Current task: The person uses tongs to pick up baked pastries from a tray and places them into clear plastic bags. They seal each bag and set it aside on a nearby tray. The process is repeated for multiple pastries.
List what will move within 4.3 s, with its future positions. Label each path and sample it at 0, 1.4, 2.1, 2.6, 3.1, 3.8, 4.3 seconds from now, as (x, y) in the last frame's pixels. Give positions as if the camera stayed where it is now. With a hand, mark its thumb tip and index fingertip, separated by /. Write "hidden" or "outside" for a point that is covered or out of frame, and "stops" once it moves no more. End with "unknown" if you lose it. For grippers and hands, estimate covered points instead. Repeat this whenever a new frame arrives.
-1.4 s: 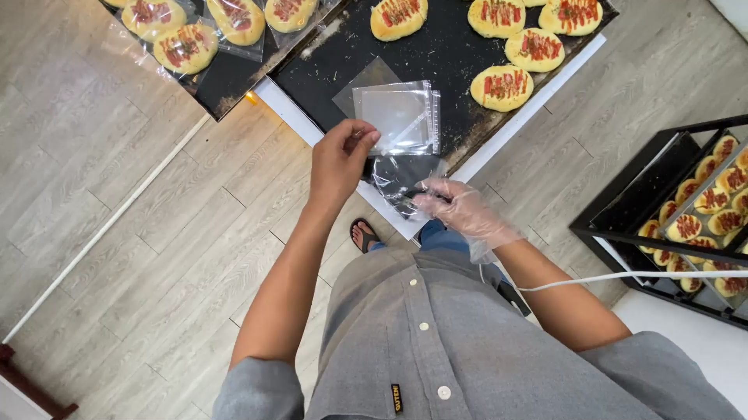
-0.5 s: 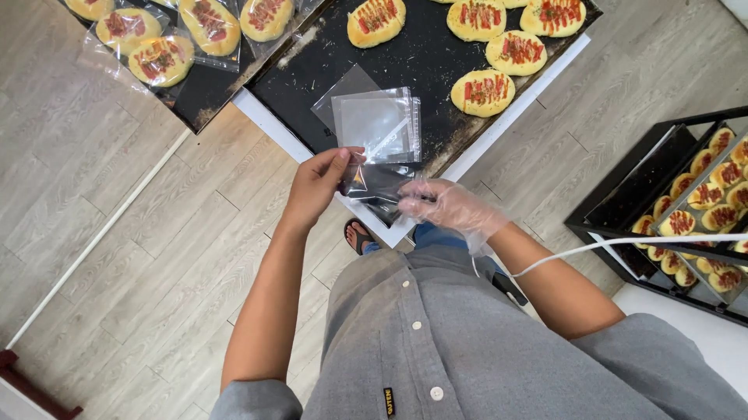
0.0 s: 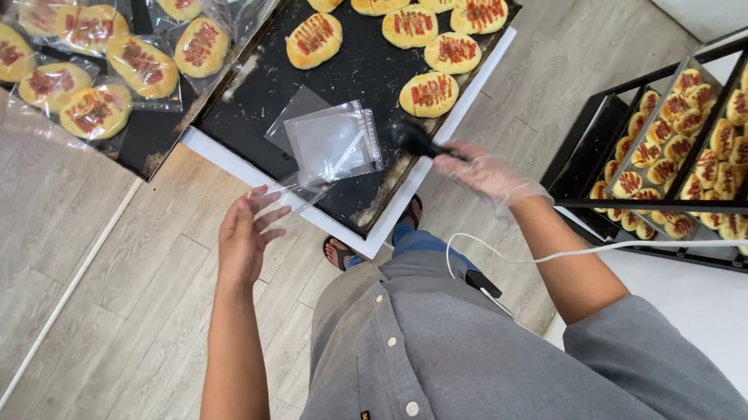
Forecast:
black tongs: (423, 144) (462, 64) (405, 114) (363, 143) (410, 115) (385, 67) (378, 172)
oval pastry with red topping: (429, 94) (419, 92) (340, 121) (323, 163) (355, 103) (363, 50) (344, 177)
clear plastic bag: (292, 195) (277, 226) (269, 241) (254, 259) (277, 229) (279, 231) (284, 164)
left hand: (238, 200)/(263, 188) (239, 231)/(255, 215) (235, 245)/(248, 231) (223, 263)/(237, 248) (240, 234)/(260, 218) (241, 234)/(259, 220) (258, 138)/(268, 139)
right hand: (441, 165)/(440, 156) (475, 64)/(502, 78) (416, 115)/(422, 130) (385, 142)/(396, 140) (420, 124)/(429, 123) (394, 77)/(395, 92) (410, 182)/(402, 166)

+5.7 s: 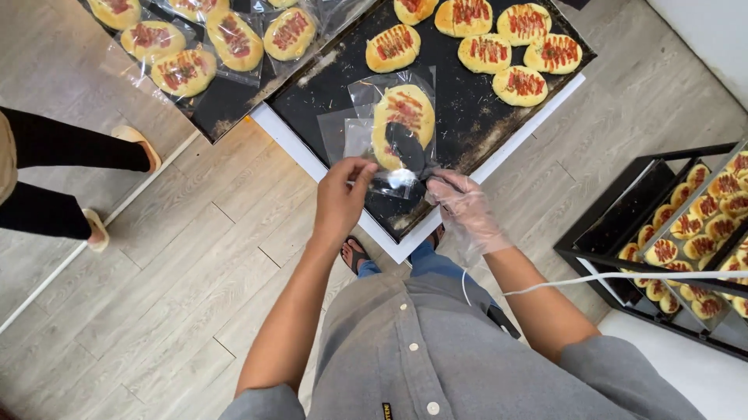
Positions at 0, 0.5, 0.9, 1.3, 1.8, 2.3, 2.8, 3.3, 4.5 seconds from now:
black tongs: (414, 160) (396, 159) (366, 170) (446, 190) (500, 161) (511, 123) (454, 100) (411, 141) (386, 154)
oval pastry with red topping: (403, 125) (387, 126) (343, 139) (252, 100) (235, 91) stops
clear plastic bag: (397, 128) (383, 135) (345, 141) (253, 105) (235, 94) stops
clear plastic bag: hidden hidden hidden hidden hidden (393, 145) (406, 147) (374, 179) (371, 195)
small stack of clear plastic bags: (365, 138) (365, 138) (365, 138) (365, 138) (365, 138) (408, 143) (414, 144) (373, 165) (376, 157)
left hand: (376, 165)/(373, 165) (396, 192)/(396, 192) (336, 147)/(341, 141) (252, 96)/(239, 103) (392, 159)/(379, 132) (352, 131)/(358, 134) (399, 161)/(394, 165) (364, 222)/(354, 208) (382, 215)/(370, 212)
right hand: (425, 188)/(428, 173) (410, 187)/(415, 180) (380, 180)/(389, 175) (464, 187)/(469, 192) (513, 166)/(495, 173) (520, 145)/(509, 142) (439, 160)/(446, 139) (400, 190)/(407, 171) (367, 202)/(377, 187)

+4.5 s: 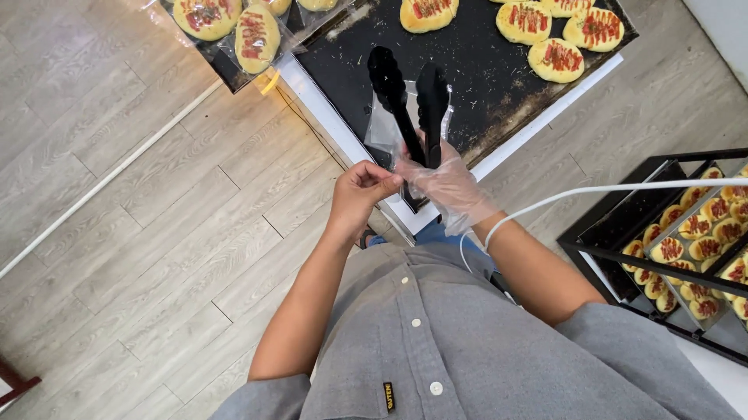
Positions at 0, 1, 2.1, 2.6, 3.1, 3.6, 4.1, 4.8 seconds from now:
black tongs: (416, 114) (434, 108) (461, 103) (447, 120) (424, 146) (422, 164) (413, 181) (433, 130)
clear plastic bag: (395, 157) (391, 172) (395, 193) (399, 209) (392, 169) (408, 190) (399, 201) (404, 161)
left hand: (404, 179)/(392, 176) (360, 140)/(364, 175) (384, 169)/(390, 166) (399, 191)/(402, 212) (367, 154)/(377, 139) (416, 199)/(409, 177) (396, 220)/(392, 199) (407, 181)/(395, 173)
right hand: (390, 164)/(402, 149) (402, 158)/(407, 154) (413, 160)/(433, 146) (413, 171)/(428, 160) (425, 176)/(426, 140) (428, 169)/(421, 165) (417, 177)/(413, 175) (420, 169)/(428, 162)

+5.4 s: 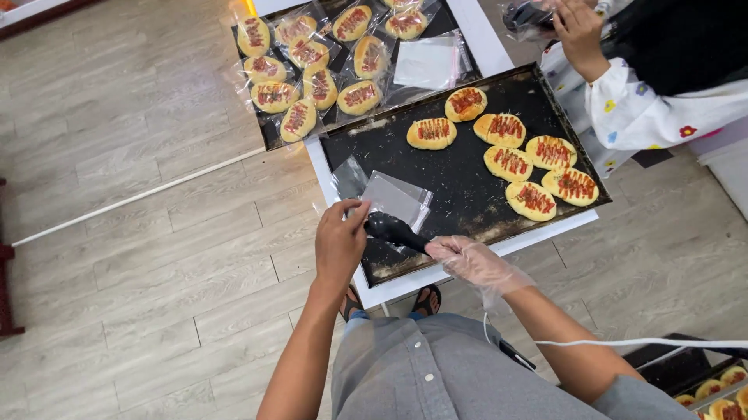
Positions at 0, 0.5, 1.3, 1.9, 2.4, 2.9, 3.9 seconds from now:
black tongs: (400, 234) (381, 234) (300, 229) (319, 232) (344, 212) (334, 163) (305, 193)
clear plastic bag: (353, 192) (348, 204) (289, 201) (317, 197) (344, 186) (323, 142) (301, 171)
left hand: (361, 220)/(369, 202) (348, 207)/(352, 192) (292, 234)/(295, 222) (295, 220)/(290, 196) (344, 236)/(351, 233) (296, 128)/(305, 120) (302, 138)/(313, 137)
right hand: (446, 254)/(435, 248) (406, 249)/(405, 244) (307, 227)/(297, 236) (338, 220)/(313, 262) (348, 242)/(347, 233) (331, 194)/(346, 185) (298, 211)/(320, 198)

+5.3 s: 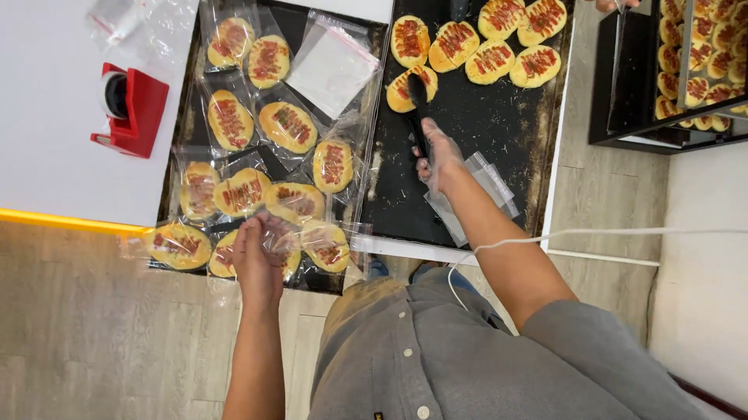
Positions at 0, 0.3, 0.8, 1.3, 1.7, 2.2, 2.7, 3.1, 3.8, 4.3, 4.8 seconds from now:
black tongs: (421, 117) (409, 150) (431, 218) (459, 180) (430, 200) (479, 213) (581, 172) (550, 182) (536, 152) (506, 167) (528, 155)
oval pastry with red topping: (411, 89) (390, 122) (395, 196) (434, 148) (404, 168) (285, 168) (260, 161) stops
clear plastic bag: (284, 228) (278, 213) (395, 185) (432, 148) (410, 170) (286, 170) (259, 163) stops
left hand: (249, 221)/(262, 221) (248, 205)/(261, 202) (384, 150)/(385, 151) (425, 193)/(425, 200) (405, 188)/(398, 177) (292, 165)/(256, 158) (458, 213)/(458, 184) (430, 191)/(436, 172) (447, 215)/(447, 184) (450, 178)/(452, 173) (452, 179)/(457, 178)
right hand: (424, 120)/(420, 129) (420, 175)/(429, 159) (451, 223)/(442, 209) (479, 208)/(479, 190) (456, 222)/(457, 201) (509, 227)/(498, 225) (561, 202)/(547, 166) (542, 220)/(535, 203) (480, 188)/(480, 186) (464, 203)/(473, 199) (484, 187)/(490, 182)

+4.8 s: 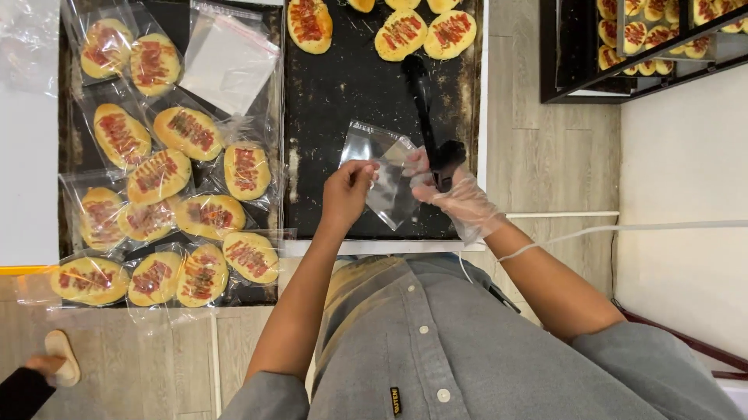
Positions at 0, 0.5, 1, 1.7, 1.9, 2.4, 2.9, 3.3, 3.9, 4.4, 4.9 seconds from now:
black tongs: (434, 134) (492, 114) (443, 153) (361, 181) (328, 191) (300, 163) (328, 172) (303, 253) (301, 247) (317, 211) (353, 181)
clear plastic bag: (392, 181) (399, 180) (386, 188) (390, 229) (349, 234) (323, 237) (347, 215) (350, 281) (326, 285) (316, 256) (327, 219)
left hand: (370, 167)/(376, 165) (367, 164)/(369, 159) (356, 177)/(354, 168) (361, 240)/(364, 219) (334, 231)/(344, 227) (299, 249)/(292, 247) (338, 221)/(338, 212) (331, 291)/(330, 283) (324, 268)/(315, 266) (315, 251)/(309, 247) (302, 240)/(306, 229)
right hand: (392, 175)/(402, 167) (429, 152)/(449, 165) (385, 194)/(407, 190) (365, 211)/(369, 186) (348, 216)/(338, 210) (315, 211)/(328, 199) (351, 224)/(351, 208) (336, 282)/(339, 269) (317, 274)/(317, 260) (324, 249)/(323, 234) (348, 227)/(341, 214)

